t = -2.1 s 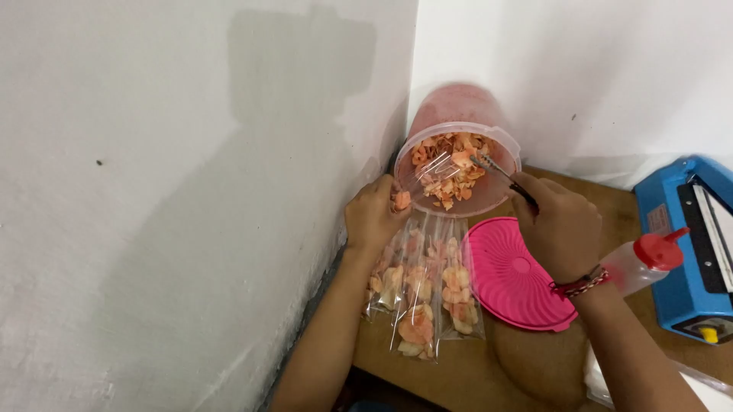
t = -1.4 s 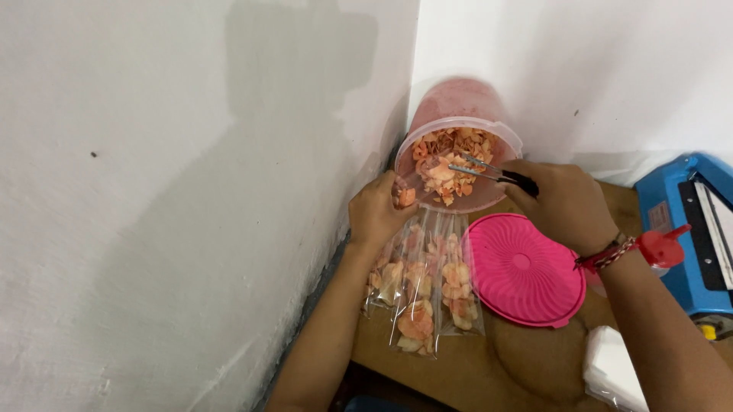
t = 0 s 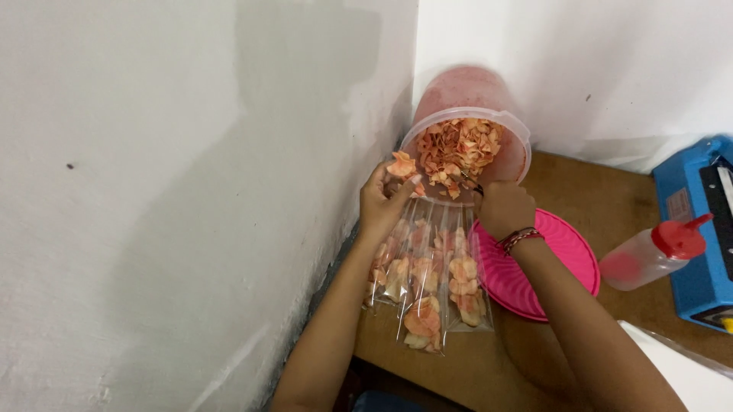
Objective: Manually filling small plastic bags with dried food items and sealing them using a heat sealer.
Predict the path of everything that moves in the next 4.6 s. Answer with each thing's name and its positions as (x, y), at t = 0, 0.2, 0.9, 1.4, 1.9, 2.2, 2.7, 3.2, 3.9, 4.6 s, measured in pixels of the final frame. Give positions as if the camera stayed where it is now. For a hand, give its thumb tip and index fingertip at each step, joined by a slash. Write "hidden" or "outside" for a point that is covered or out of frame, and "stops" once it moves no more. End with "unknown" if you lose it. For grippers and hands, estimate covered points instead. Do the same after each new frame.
metal tongs with black handles: (474, 187) (478, 182) (513, 187) (534, 156) (526, 165) (546, 153) (489, 196) (485, 192) (482, 196) (488, 189)
clear plastic bag of chips: (404, 162) (405, 163) (421, 167) (430, 175) (435, 182) (435, 177) (411, 163) (405, 161) (408, 163) (413, 164)
left hand: (418, 178)/(406, 164) (420, 181)/(402, 164) (428, 193)/(414, 174) (432, 207)/(420, 186) (440, 218)/(427, 191) (436, 210)/(424, 185) (420, 185)/(402, 166) (415, 181)/(399, 167) (416, 187)/(402, 168) (418, 189)/(404, 169)
right hand: (475, 196)/(493, 207) (480, 190)/(499, 204) (519, 196)/(515, 183) (541, 163)/(539, 153) (535, 177)/(531, 163) (550, 168)/(555, 153) (493, 203)/(505, 199) (491, 204)/(498, 204) (484, 205)/(495, 204) (492, 197)/(497, 204)

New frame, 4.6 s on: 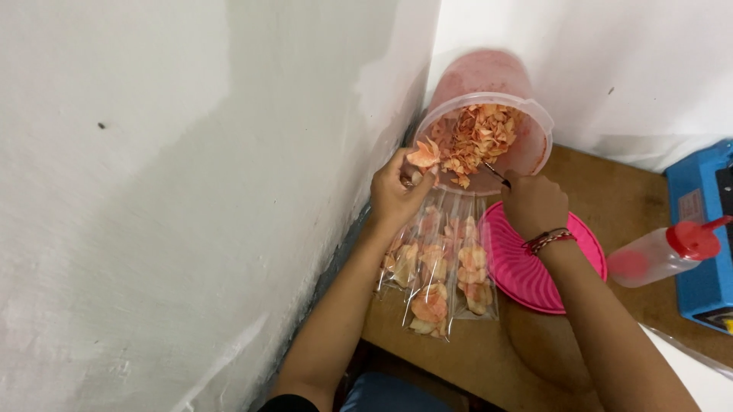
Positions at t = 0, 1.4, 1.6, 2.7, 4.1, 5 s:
metal tongs with black handles: (502, 179) (571, 137) (524, 190) (535, 260) (559, 278) (559, 278)
clear plastic bag of chips: (429, 149) (445, 157) (447, 150) (420, 292) (437, 311) (457, 318)
left hand: (433, 175)/(420, 153) (452, 186)/(436, 167) (447, 179)/(437, 166) (412, 281)/(398, 263) (439, 320)/(400, 247) (452, 330)/(440, 282)
right hand: (505, 187)/(509, 194) (572, 154)/(581, 142) (527, 201)/(540, 194) (533, 274)/(554, 253) (486, 359)/(505, 318) (503, 319)/(504, 300)

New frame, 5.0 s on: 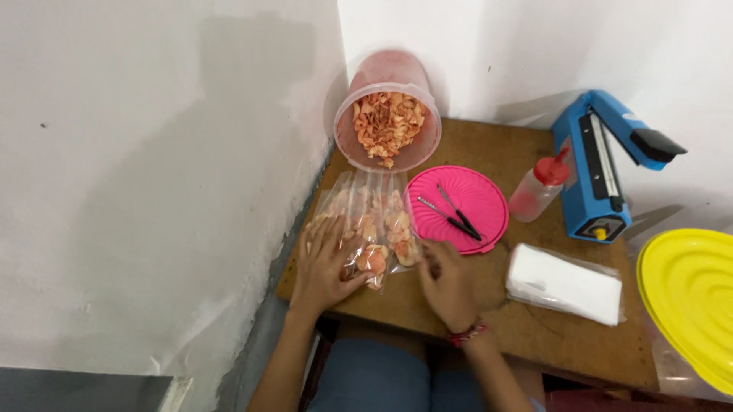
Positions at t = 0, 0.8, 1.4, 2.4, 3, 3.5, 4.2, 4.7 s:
clear plastic bag of chips: (373, 256) (376, 260) (430, 276) (465, 312) (459, 310) (461, 302) (466, 299) (462, 289)
left hand: (377, 273)/(361, 236) (376, 273)/(369, 245) (422, 253)/(433, 243) (448, 273)/(465, 263) (439, 258)/(459, 262) (459, 281)/(464, 256) (475, 296)/(474, 272) (465, 290)/(458, 276)
right hand: (418, 258)/(416, 242) (394, 249)/(393, 245) (448, 258)/(444, 253) (494, 281)/(485, 264) (498, 275)/(478, 266) (494, 280)/(487, 266) (494, 279)/(489, 272) (496, 275)/(492, 265)

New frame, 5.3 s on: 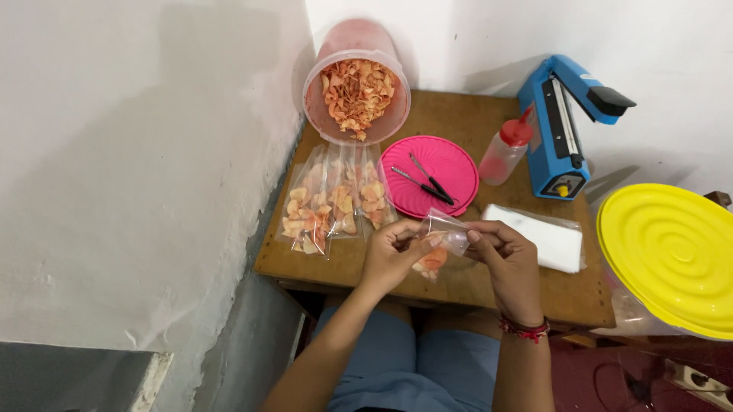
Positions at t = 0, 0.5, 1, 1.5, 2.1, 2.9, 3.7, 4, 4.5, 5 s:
clear plastic bag of chips: (438, 244) (428, 241) (406, 241) (399, 243) (479, 175) (487, 158) (470, 160) (491, 165) (494, 147) (538, 113)
squeeze bottle with red cap: (504, 152) (504, 152) (504, 150) (485, 122) (475, 107) (475, 107) (566, 134) (713, 201) (697, 225) (672, 164)
left hand: (436, 244)/(433, 232) (424, 238)/(420, 227) (402, 236)/(397, 227) (393, 239)/(390, 231) (477, 163)/(469, 178) (492, 153)/(487, 147) (464, 152)/(469, 152) (488, 157)/(491, 157) (497, 135)/(486, 140) (549, 104)/(537, 114)
right hand: (468, 232)/(466, 223) (468, 238)/(459, 222) (494, 175)/(527, 156) (473, 130)/(504, 114) (523, 122)/(520, 124) (512, 145)/(511, 141) (544, 148)/(596, 117) (682, 203)/outside (669, 227)/outside (699, 80)/(694, 115)

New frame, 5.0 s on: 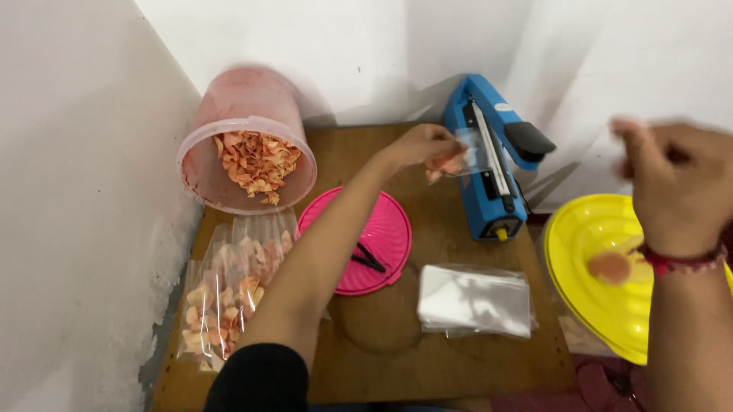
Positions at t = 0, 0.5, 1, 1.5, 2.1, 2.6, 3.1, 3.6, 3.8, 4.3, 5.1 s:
clear plastic bag of chips: (456, 158) (466, 155) (461, 155) (458, 159) (461, 161) (463, 161) (461, 161) (463, 161) (465, 161) (467, 155) (445, 145)
left hand: (466, 147)/(455, 159) (476, 142)/(461, 155) (474, 144)/(460, 151) (473, 144)/(460, 152) (471, 148)/(459, 155) (469, 148)/(458, 154) (471, 149)/(459, 156) (469, 148)/(459, 153) (475, 150)/(459, 156) (471, 141)/(457, 151) (440, 136)/(430, 142)
right hand: (619, 118)/(622, 159) (495, 89)/(497, 84) (490, 134)/(495, 108) (488, 147)/(492, 115) (493, 146)/(489, 125) (494, 150)/(488, 126) (494, 150)/(489, 126) (484, 148)/(489, 124) (498, 108)/(499, 104) (500, 90)/(500, 111) (517, 95)/(514, 91)

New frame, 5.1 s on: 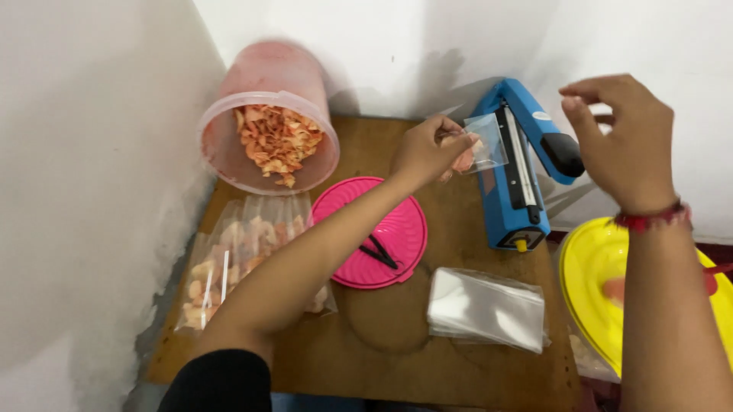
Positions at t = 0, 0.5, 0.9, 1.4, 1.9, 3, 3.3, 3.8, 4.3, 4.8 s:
clear plastic bag of chips: (476, 147) (382, 194) (356, 202) (347, 204) (359, 218) (371, 244) (375, 248) (369, 252) (366, 245) (416, 180)
left hand: (473, 136)/(460, 141) (385, 205)/(372, 187) (359, 208)/(347, 193) (364, 214)/(338, 195) (367, 224)/(345, 207) (353, 212)/(357, 204) (352, 214)/(358, 199) (343, 220)/(355, 210) (353, 218)/(354, 205) (340, 214)/(341, 193)
right hand: (564, 103)/(561, 99) (412, 197)/(420, 185) (391, 200)/(398, 189) (367, 223)/(373, 184) (392, 206)/(392, 203) (385, 219)/(381, 211) (392, 219)/(388, 203) (389, 227)/(374, 223) (389, 224)/(378, 219) (460, 165)/(433, 159)

